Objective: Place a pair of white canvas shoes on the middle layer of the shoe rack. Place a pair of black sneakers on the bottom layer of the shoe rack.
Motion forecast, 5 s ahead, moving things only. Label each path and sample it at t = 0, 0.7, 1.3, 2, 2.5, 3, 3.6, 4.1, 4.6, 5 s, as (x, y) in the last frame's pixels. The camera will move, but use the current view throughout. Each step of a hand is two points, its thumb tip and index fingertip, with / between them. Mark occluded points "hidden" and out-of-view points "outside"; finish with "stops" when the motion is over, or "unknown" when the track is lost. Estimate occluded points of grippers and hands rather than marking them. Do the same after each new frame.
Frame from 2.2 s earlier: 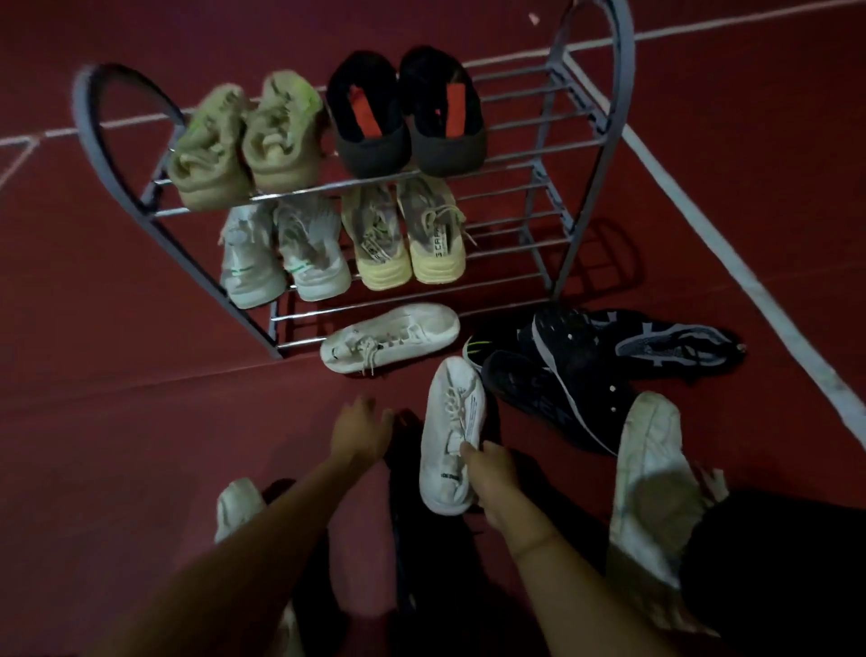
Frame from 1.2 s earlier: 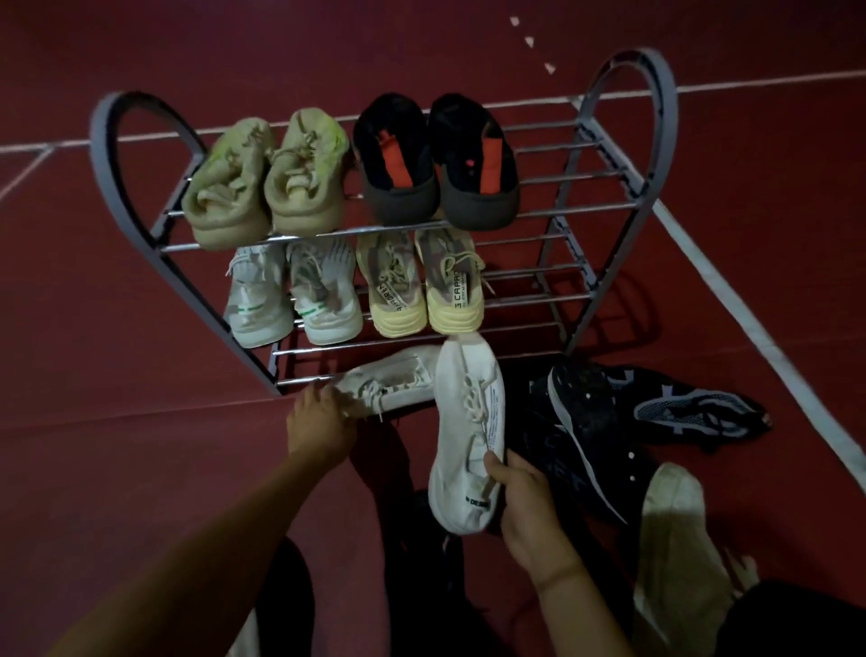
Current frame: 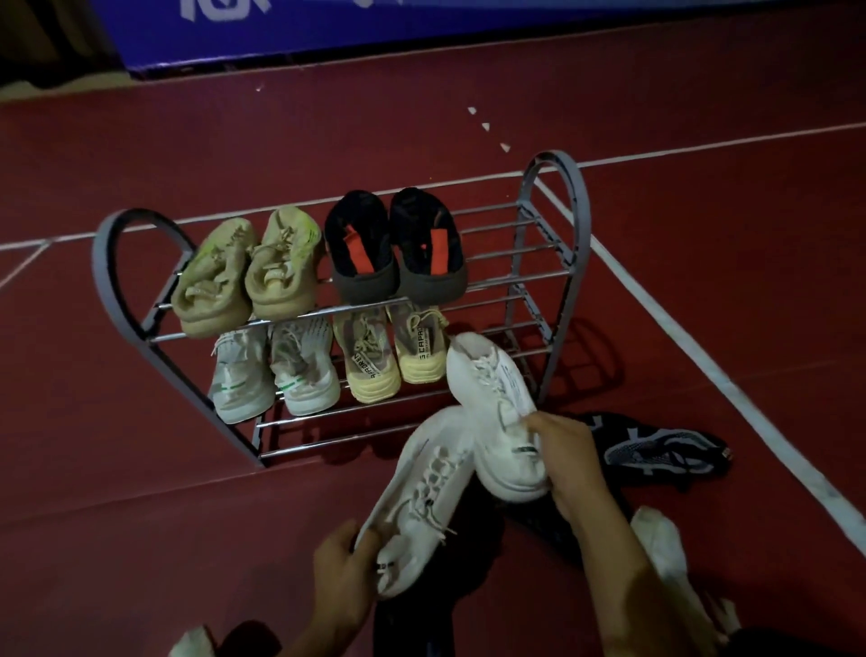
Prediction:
white canvas shoe: (495, 413) (547, 362) (563, 374) (532, 321) (519, 307) stops
white canvas shoe: (422, 499) (481, 450) (480, 409) (483, 340) (477, 317) (472, 325) stops
black sneaker with green stripes: (566, 486) (566, 486) (566, 486) (566, 486) (566, 486) (566, 486) (557, 472) (536, 466) (380, 491) (450, 549)
black sneaker with blue lettering: (410, 620) (410, 620) (410, 620) (410, 620) (410, 620) (410, 620) outside (404, 615) (405, 619) (406, 640)
left hand: (386, 525)/(376, 560) (453, 476)/(462, 495) (464, 449)/(486, 454) (484, 375)/(497, 389) (490, 339)/(483, 345) (427, 517)/(402, 526) (382, 620)/(372, 645) (373, 587)/(368, 605) (333, 572)/(363, 593) (390, 591)/(398, 618)
right hand: (521, 427)/(519, 433) (567, 362)/(554, 365) (598, 371)/(594, 365) (517, 369)/(543, 372) (512, 357)/(529, 358) (455, 521)/(452, 513) (556, 520)/(587, 462) (536, 520)/(581, 471) (431, 516)/(419, 489) (513, 578)/(481, 552)

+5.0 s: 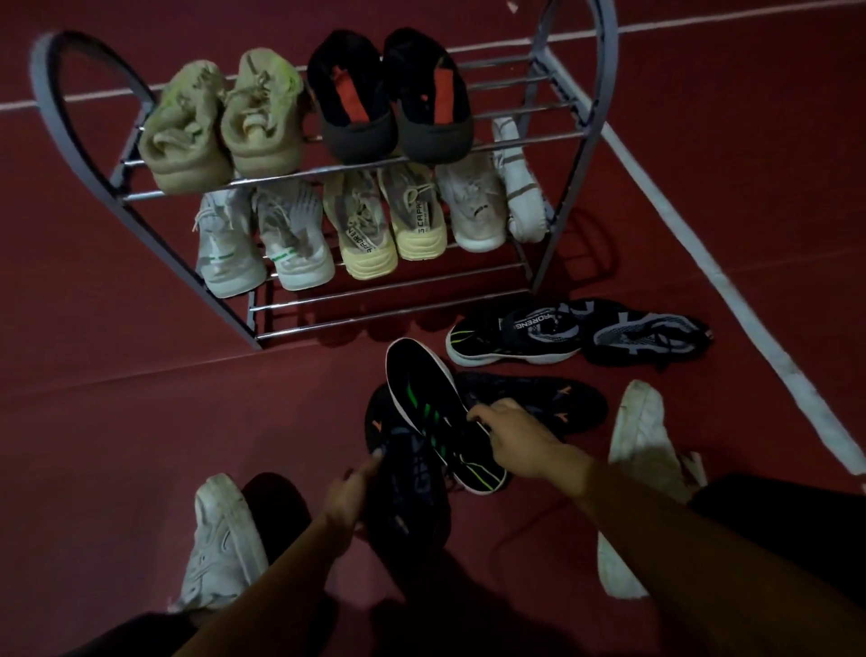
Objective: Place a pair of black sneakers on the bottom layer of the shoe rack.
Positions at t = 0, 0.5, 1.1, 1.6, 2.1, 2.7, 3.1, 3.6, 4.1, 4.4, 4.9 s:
black sneaker with green stripes: (444, 415) (445, 418) (444, 414) (446, 421) (433, 391) (415, 399) (413, 400) (414, 397) (389, 379) (333, 330) (318, 328)
black sneaker with green stripes: (507, 337) (507, 337) (508, 330) (504, 332) (511, 330) (509, 331) (503, 350) (473, 402) (454, 373) (405, 301) (379, 322)
left hand: (390, 446)/(397, 470) (377, 459)/(377, 480) (464, 414)/(458, 434) (472, 464)/(453, 470) (421, 409)/(412, 432) (416, 439)/(424, 451) (407, 432)/(414, 466) (438, 445)/(424, 443) (364, 429)/(367, 451) (314, 364)/(325, 392) (316, 346)/(329, 379)
right hand: (501, 437)/(472, 417) (562, 396)/(573, 369) (467, 365)/(484, 329) (485, 356)/(475, 341) (468, 354)/(474, 374) (475, 322)/(482, 334) (478, 338)/(489, 340) (455, 432)/(501, 411) (433, 383)/(445, 396) (387, 325)/(390, 324) (376, 350)/(409, 313)

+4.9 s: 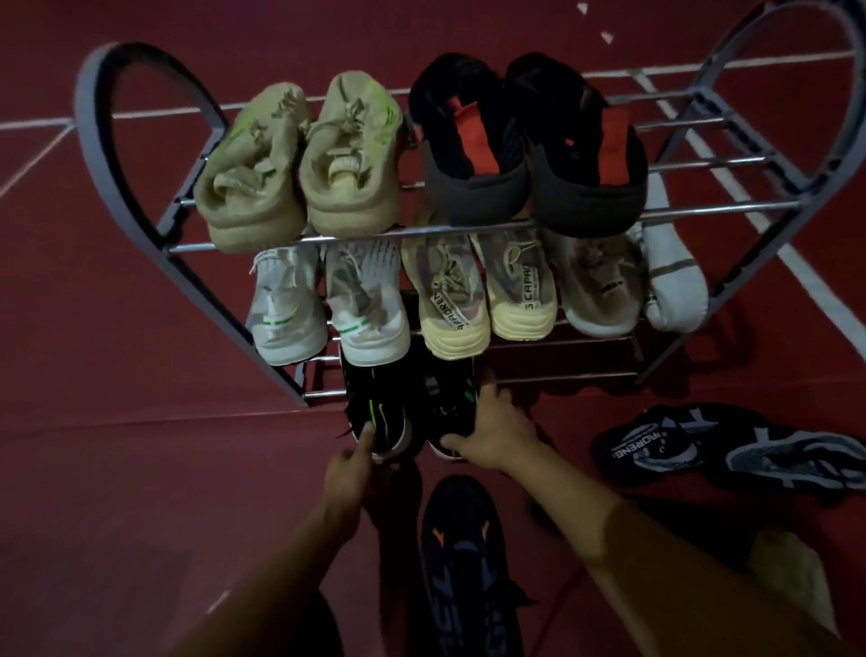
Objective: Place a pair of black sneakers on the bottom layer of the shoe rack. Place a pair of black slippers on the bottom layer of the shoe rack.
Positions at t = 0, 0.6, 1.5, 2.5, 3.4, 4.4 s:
black sneaker with green stripes: (377, 404) (351, 379) (334, 379) stops
black sneaker with green stripes: (451, 404) (408, 371) stops
black slipper with gray pattern: (663, 442) (663, 442) (663, 442) (663, 442) (605, 443) (482, 373)
black slipper with gray pattern: (798, 461) (798, 461) (798, 461) (798, 461) (664, 464) (548, 376)
black sneaker with blue lettering: (694, 581) (694, 581) (694, 581) (592, 594) (572, 589) (572, 589)
left hand: (372, 423)/(383, 469) (340, 402)/(348, 415) (493, 550)/(434, 509) (431, 484)/(428, 513) (622, 439)/(563, 436) (450, 354)/(455, 385)
right hand: (443, 438)/(485, 390) (385, 400)/(423, 374) (657, 461)/(714, 388) (506, 514)/(505, 485) (677, 436)/(667, 449) (552, 332)/(570, 333)

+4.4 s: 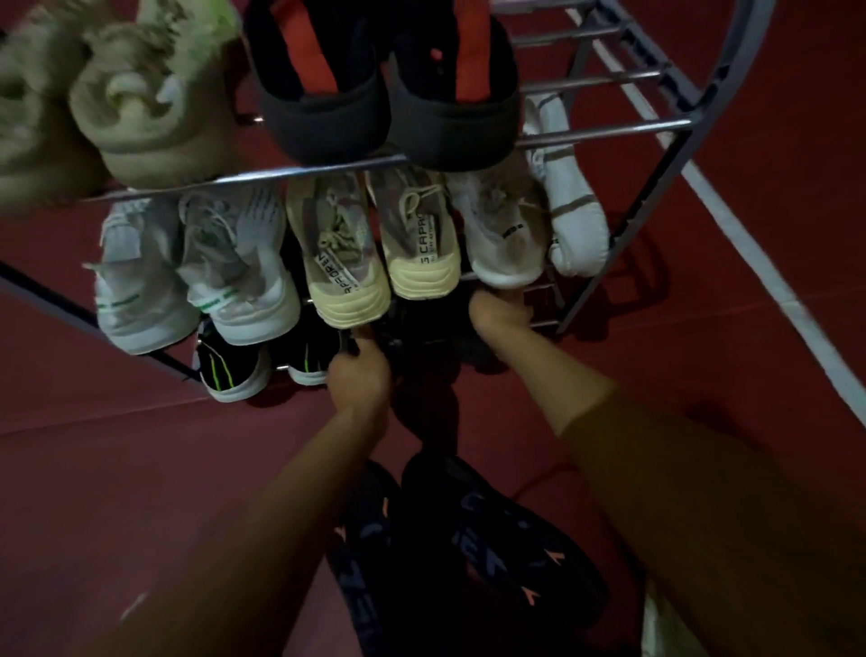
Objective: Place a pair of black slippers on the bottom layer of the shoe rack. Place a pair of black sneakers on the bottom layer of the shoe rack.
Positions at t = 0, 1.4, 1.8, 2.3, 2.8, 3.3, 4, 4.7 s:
black slipper with gray pattern: (395, 336) (377, 334) stops
black slipper with gray pattern: (471, 332) (434, 322) stops
black sneaker with blue lettering: (372, 569) (396, 587) (392, 588) (399, 584) (459, 554) (536, 469) (526, 444) (539, 515)
black sneaker with blue lettering: (503, 539) (497, 529) (482, 515) (498, 487) (489, 466) (567, 376) (557, 379) (559, 338)
left hand: (357, 319)/(372, 351) (342, 497)/(318, 514) (370, 563)/(335, 578) (385, 566)/(344, 579) (437, 590)/(435, 608) (612, 539)/(574, 555) (549, 476)/(550, 488) (511, 534)/(497, 557)
right hand: (471, 285)/(493, 285) (467, 464)/(483, 449) (468, 621)/(491, 493) (529, 522)/(516, 446) (514, 524)/(531, 517) (565, 396)/(595, 388) (552, 393)/(560, 381) (542, 328)/(582, 325)

